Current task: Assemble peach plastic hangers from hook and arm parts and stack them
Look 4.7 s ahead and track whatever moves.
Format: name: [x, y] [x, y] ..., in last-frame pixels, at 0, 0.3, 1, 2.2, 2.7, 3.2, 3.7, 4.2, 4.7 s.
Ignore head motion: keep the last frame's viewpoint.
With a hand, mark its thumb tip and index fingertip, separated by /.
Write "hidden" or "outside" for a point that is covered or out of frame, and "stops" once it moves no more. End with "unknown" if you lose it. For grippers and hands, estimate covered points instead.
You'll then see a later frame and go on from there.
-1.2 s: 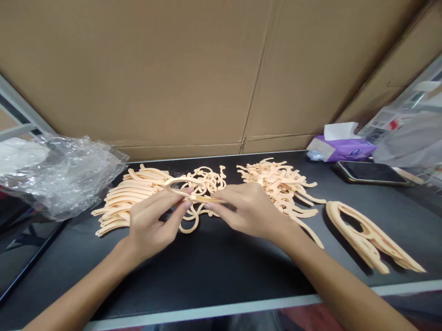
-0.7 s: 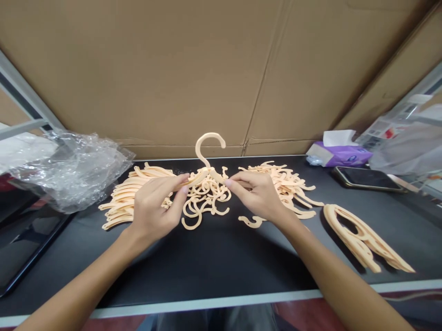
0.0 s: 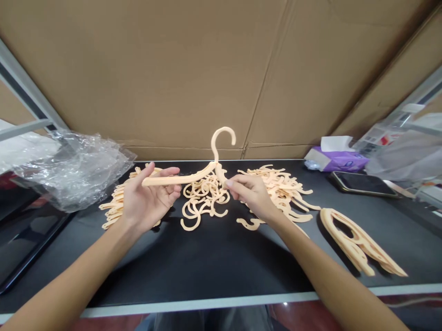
peach hanger body with hook and two arms: [215, 165] [194, 186] [189, 192] [175, 166] [176, 166] [189, 143] [152, 186] [141, 182] [147, 183]
notched peach hanger end piece: [253, 225] [253, 225] [253, 225] [248, 193] [220, 211] [232, 199] [222, 209] [221, 190] [220, 201]
left hand: [159, 164]/[178, 171] [192, 190]/[208, 184] [201, 199]/[199, 185] [196, 198]/[171, 151] [198, 201]/[174, 152] [192, 198]/[181, 186] [200, 196]/[204, 199] [193, 187]/[195, 188] [197, 189]/[198, 195]
right hand: [226, 182]/[232, 196] [212, 200]/[222, 214] [238, 201]/[237, 206] [240, 173]/[238, 179] [211, 198]/[211, 206] [226, 184]/[226, 190] [214, 195]/[214, 201] [215, 194]/[211, 202] [215, 197]/[221, 214]

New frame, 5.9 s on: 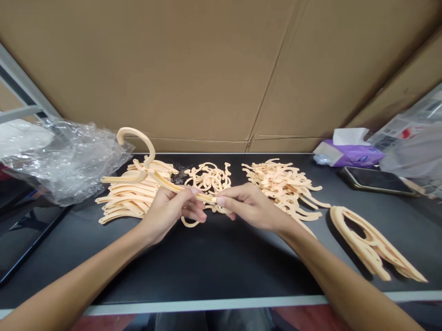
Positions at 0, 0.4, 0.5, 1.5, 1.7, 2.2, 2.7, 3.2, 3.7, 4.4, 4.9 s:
peach hanger body with hook and two arms: [146, 171] [145, 169] [143, 173] [144, 169] [144, 169] [141, 171] [130, 166] [144, 190] [148, 183] [198, 180] [214, 199]
notched peach hanger end piece: [221, 204] [220, 207] [220, 207] hidden hidden [212, 194] [228, 173] [215, 193] [219, 188] [239, 166] [205, 152]
left hand: [203, 191]/[202, 201] [197, 190]/[198, 214] [196, 190]/[198, 214] [192, 188]/[197, 210] [191, 189]/[196, 210] [191, 186]/[198, 205] [186, 175]/[195, 194] [201, 195]/[198, 214] [195, 186]/[203, 195] [201, 221]/[211, 169] [196, 192]/[216, 192]
right hand: [217, 199]/[232, 220] [215, 201]/[232, 221] [215, 201]/[232, 220] [221, 207]/[204, 198] [219, 206]/[204, 202] [216, 198]/[212, 201] [236, 173]/[226, 167] [213, 203]/[207, 193] [220, 192]/[212, 188] [239, 169]/[234, 167] [229, 177]/[225, 175]

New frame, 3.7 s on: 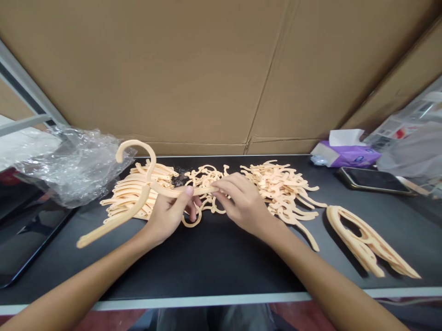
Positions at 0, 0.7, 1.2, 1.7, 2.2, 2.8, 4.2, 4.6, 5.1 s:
peach hanger body with hook and two arms: [149, 185] [197, 182] [211, 199] [191, 179] [190, 175] [168, 191] [175, 197] [181, 199] [186, 207]
notched peach hanger end piece: [217, 188] [236, 168] [195, 153] [151, 136] [74, 137] [52, 268] [73, 257] [76, 257] [54, 276]
notched peach hanger end piece: hidden hidden hidden hidden [260, 203] [260, 203] [249, 194] [247, 190] [230, 213]
left hand: [194, 187]/[202, 196] [199, 220]/[208, 171] [194, 193]/[213, 192] [191, 190]/[178, 183] [191, 192]/[191, 185] [197, 195]/[190, 216] [204, 204]/[199, 222] [210, 210]/[202, 227] [218, 224]/[207, 244]
right hand: [217, 193]/[209, 189] [236, 171]/[231, 169] [227, 178]/[223, 176] [226, 179]/[222, 178] [201, 208]/[201, 212] [207, 209]/[197, 208] [248, 193]/[247, 197] [245, 177]/[243, 177] [227, 206]/[224, 208]

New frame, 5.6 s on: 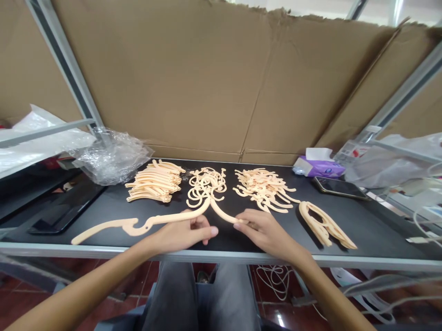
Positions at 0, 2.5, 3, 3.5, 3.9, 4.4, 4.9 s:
peach hanger body with hook and two arms: [209, 200] [211, 206] [211, 206] [211, 206] [208, 208] [187, 192] [185, 207]
notched peach hanger end piece: [119, 224] [145, 219] [145, 219] [145, 219] [142, 219] [127, 210] [118, 206]
notched peach hanger end piece: [240, 222] hidden hidden [287, 249] [236, 164] [231, 182] [226, 206]

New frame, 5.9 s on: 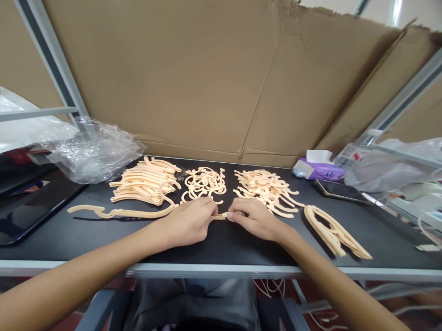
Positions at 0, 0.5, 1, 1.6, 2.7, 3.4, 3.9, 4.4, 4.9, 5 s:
notched peach hanger end piece: [93, 210] [99, 204] [99, 202] [103, 200] [102, 201] [110, 194] [108, 195] [110, 195] [103, 203] [104, 201]
left hand: [210, 216]/[213, 220] [213, 218]/[213, 221] [212, 217]/[212, 222] [213, 219]/[213, 224] [216, 221]/[214, 226] stops
right hand: [227, 213]/[230, 220] [229, 214]/[232, 221] [230, 216]/[233, 225] [229, 217]/[231, 226] [232, 221]/[235, 229] [230, 220]/[232, 228] [231, 220]/[234, 229] stops

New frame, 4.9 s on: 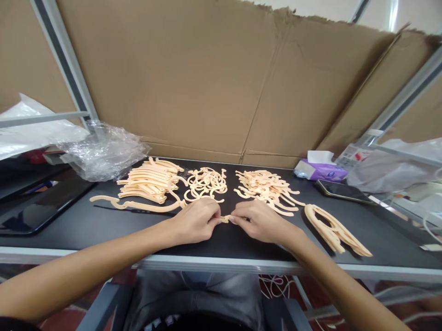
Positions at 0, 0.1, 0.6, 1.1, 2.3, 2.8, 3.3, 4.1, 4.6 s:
peach hanger body with hook and two arms: [181, 204] [180, 204] [182, 205] [183, 203] [184, 205] [184, 205] [183, 204] [180, 209] [180, 216]
notched peach hanger end piece: [110, 200] [112, 198] [113, 197] [116, 195] [113, 200] [108, 205] [111, 200] [109, 204] [89, 222]
notched peach hanger end piece: [231, 219] [231, 219] [234, 221] [235, 223] [232, 221] [232, 221] [235, 216] [238, 218] [240, 222]
left hand: [218, 218]/[216, 222] [218, 218]/[216, 222] [217, 219]/[216, 222] [218, 219]/[218, 223] [217, 219]/[217, 224] [218, 219]/[219, 223] [224, 215]/[223, 217] [208, 225]/[209, 226] [142, 238]/[150, 222]
right hand: [231, 216]/[236, 227] [232, 218]/[237, 227] [231, 217]/[236, 229] [232, 218]/[241, 230] [243, 220]/[245, 226] [240, 220]/[243, 228] [238, 216]/[242, 224] [237, 218]/[237, 222] [236, 223]/[237, 224]

